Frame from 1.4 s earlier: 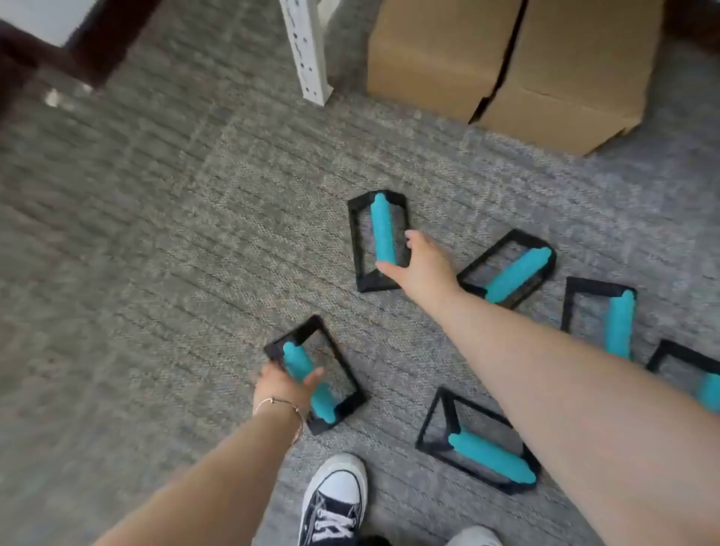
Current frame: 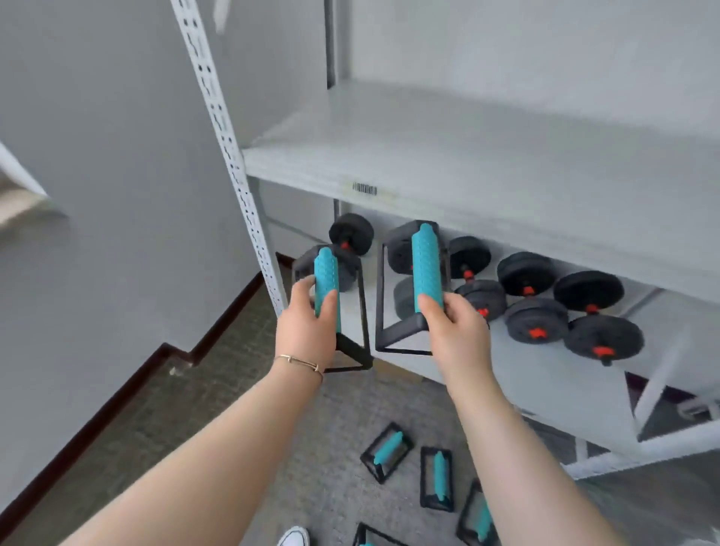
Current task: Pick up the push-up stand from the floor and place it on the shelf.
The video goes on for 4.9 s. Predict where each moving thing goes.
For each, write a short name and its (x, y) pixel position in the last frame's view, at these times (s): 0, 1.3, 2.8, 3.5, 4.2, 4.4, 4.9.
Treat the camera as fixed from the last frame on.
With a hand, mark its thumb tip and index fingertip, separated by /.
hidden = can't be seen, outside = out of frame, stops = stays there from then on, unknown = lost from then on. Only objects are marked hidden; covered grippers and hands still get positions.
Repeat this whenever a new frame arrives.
black push-up stand with teal grip: (332, 304) (327, 111) hidden hidden (331, 113) stops
black push-up stand with teal grip: (414, 287) (385, 118) hidden hidden (396, 124) stops
black push-up stand with teal grip: (387, 453) (387, 453) (387, 453) (391, 444) (488, 355) (516, 302) (500, 135)
black push-up stand with teal grip: (436, 477) (436, 477) (436, 477) (435, 474) (575, 417) (638, 358) (619, 161)
left hand: (332, 291)/(316, 278) (322, 86)/(322, 91) (398, 448)/(396, 426) (398, 446)/(389, 439) (504, 343)/(483, 344) (531, 282)/(507, 290) (510, 109)/(497, 128)
right hand: (422, 298)/(421, 309) (386, 105)/(395, 121) (437, 471)/(452, 469) (435, 475)/(445, 477) (592, 398)/(603, 405) (669, 333)/(687, 328) (646, 128)/(661, 119)

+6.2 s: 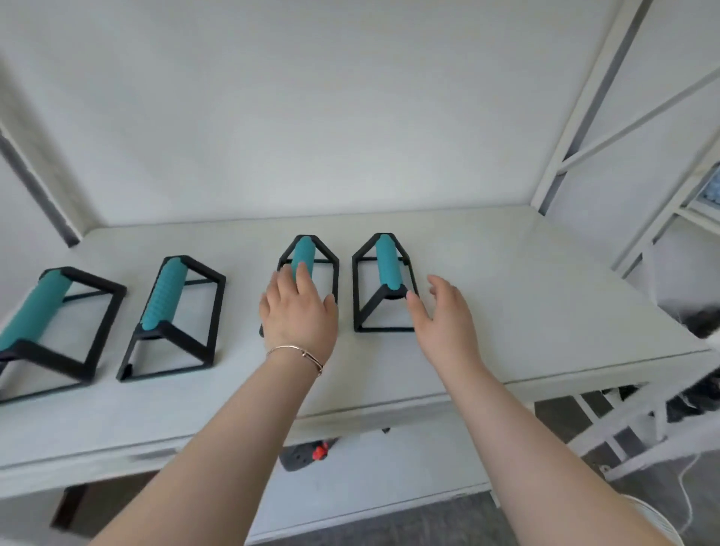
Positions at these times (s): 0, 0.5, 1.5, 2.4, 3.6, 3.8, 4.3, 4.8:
black push-up stand with teal grip: outside outside outside outside outside outside outside (676, 314)
black push-up stand with teal grip: outside outside outside outside outside outside (441, 536) (502, 307)
left hand: (328, 300)/(300, 269) outside/(431, 513) outside outside outside outside outside (568, 271)/(547, 284)
right hand: (413, 297)/(432, 280) (535, 543)/(544, 495) outside outside outside outside outside (657, 280)/(661, 263)

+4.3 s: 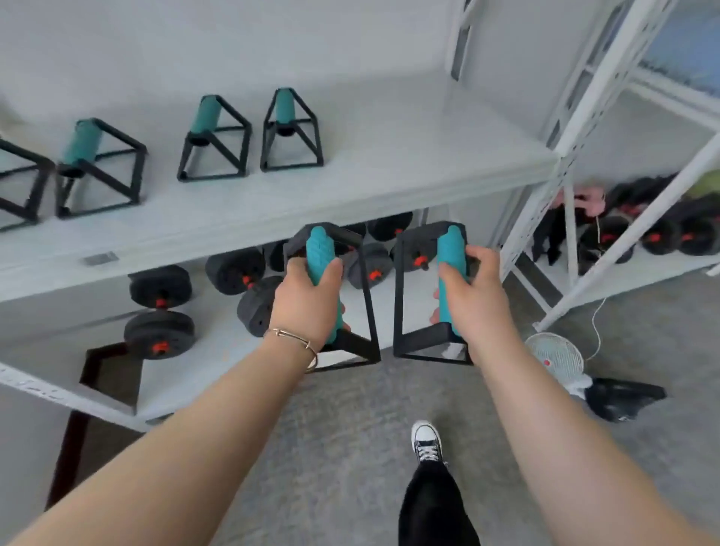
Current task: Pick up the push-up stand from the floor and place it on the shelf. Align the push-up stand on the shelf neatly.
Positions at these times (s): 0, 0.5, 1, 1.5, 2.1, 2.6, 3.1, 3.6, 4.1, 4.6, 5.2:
black push-up stand with teal grip: (19, 184) (19, 184) (19, 184) (19, 184) (19, 184) (19, 184) (1, 184) outside (21, 132) (33, 118) (46, 121)
black push-up stand with teal grip: (99, 165) (99, 165) (99, 165) (99, 165) (99, 165) (99, 165) (108, 171) (134, 139) (151, 119) (164, 111) (159, 111)
black push-up stand with teal grip: (435, 293) (476, 126) (450, 123) (445, 128) (454, 120) stops
black push-up stand with teal grip: (332, 295) (393, 134) (377, 137) (372, 147) (393, 137) stops
left hand: (336, 261)/(323, 273) (410, 74)/(400, 94) (395, 78)/(384, 96) (380, 77)/(372, 103) (251, 82)/(222, 51) (16, 124)/outside (9, 166)/outside outside (36, 106)/(37, 102) (47, 97)/(55, 90) (61, 99)/(64, 95)
right hand: (442, 268)/(458, 252) (488, 81)/(496, 68) (457, 78)/(460, 76) (445, 74)/(453, 65) (306, 71)/(315, 37) (82, 102)/(99, 80) (61, 149)/(96, 136) (117, 115)/(110, 110) (112, 95)/(121, 95) (129, 89)/(137, 90) (121, 87)/(136, 91)

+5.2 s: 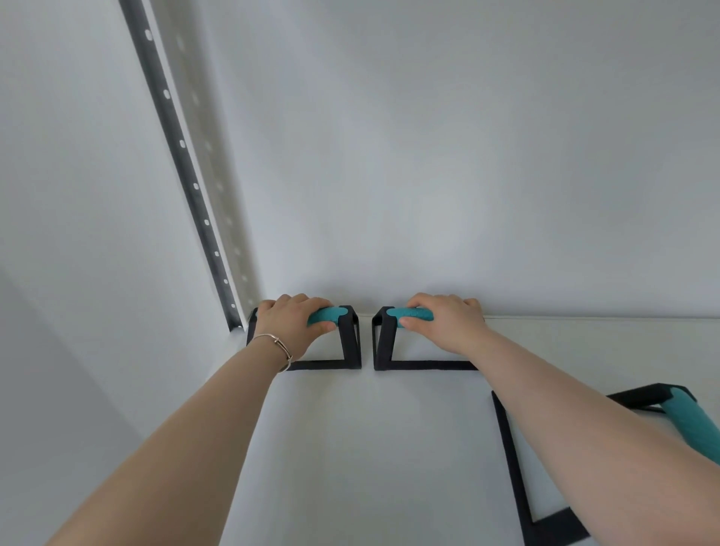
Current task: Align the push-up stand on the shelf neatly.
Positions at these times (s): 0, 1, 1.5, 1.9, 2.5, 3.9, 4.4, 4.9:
black push-up stand with teal grip: (546, 473) (546, 473) (546, 473) (546, 473) (546, 473) (466, 466) (301, 445) (290, 440)
black push-up stand with teal grip: (678, 422) (678, 422) (678, 422) (678, 422) (678, 422) (632, 462) (472, 429) (460, 427)
left hand: (333, 317)/(331, 305) (333, 313)/(331, 302) (332, 314)/(331, 301) (330, 316)/(324, 290) (330, 313)/(323, 286) (506, 456)/(489, 410) (317, 439)/(341, 399) (329, 412)/(321, 397)
right hand: (403, 314)/(411, 312) (401, 309)/(408, 306) (401, 310)/(410, 308) (402, 311)/(410, 302) (399, 314)/(414, 284) (620, 434)/(630, 404) (458, 413)/(440, 382) (426, 398)/(430, 388)

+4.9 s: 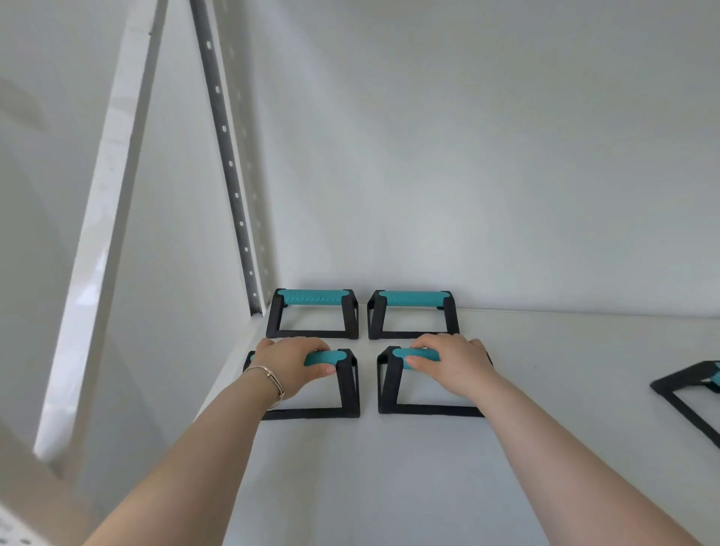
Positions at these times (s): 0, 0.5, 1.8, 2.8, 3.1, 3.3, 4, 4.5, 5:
black push-up stand with teal grip: (304, 382) (304, 368) (307, 361) (307, 359) (307, 352) stops
black push-up stand with teal grip: (434, 379) (426, 367) (423, 360) stops
black push-up stand with teal grip: (692, 396) (692, 396) (692, 396) (692, 396) (692, 396) (692, 396) (692, 396) (697, 433) (634, 426)
left hand: (334, 359)/(328, 352) (335, 346)/(330, 335) (336, 340)/(331, 329) (336, 339)/(331, 332) (340, 335)/(328, 310) (387, 328)/(364, 298) outside/(673, 334) outside (719, 403)/(686, 385)
right hand: (407, 352)/(411, 349) (400, 340)/(403, 338) (399, 332)/(399, 330) (398, 334)/(399, 331) (404, 337)/(419, 316) (445, 335)/(469, 315) outside outside outside

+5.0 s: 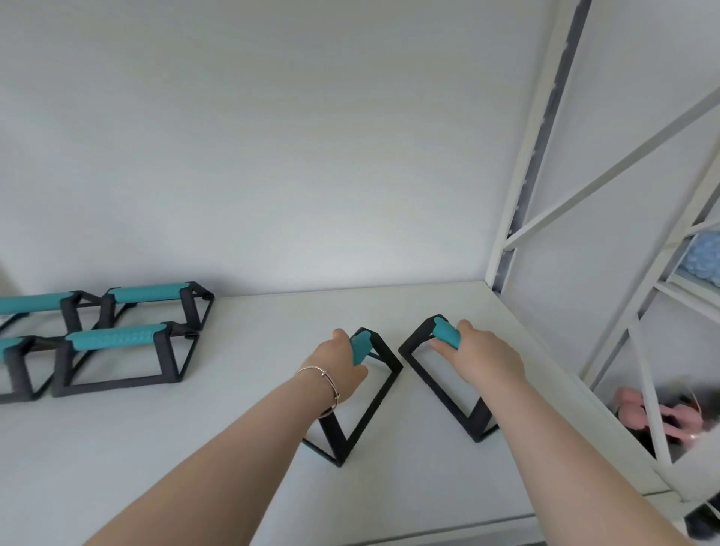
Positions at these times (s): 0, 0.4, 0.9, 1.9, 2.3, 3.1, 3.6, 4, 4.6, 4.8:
black push-up stand with teal grip: (456, 374) (374, 386) (176, 427) (102, 436) (104, 430) (103, 431) (103, 431) (112, 430) (108, 435) (108, 435)
black push-up stand with teal grip: (351, 392) (237, 406) (1, 446) outside outside outside outside outside outside outside
left hand: (358, 363)/(343, 350) (246, 384)/(234, 376) outside/(1, 408) outside outside outside outside outside outside outside
right hand: (433, 336)/(465, 344) (335, 370)/(352, 360) (88, 425)/(115, 405) outside/(47, 425) outside/(48, 422) outside/(46, 421) outside/(47, 419) outside/(55, 402) (71, 337)/(116, 337) (71, 338)/(115, 338)

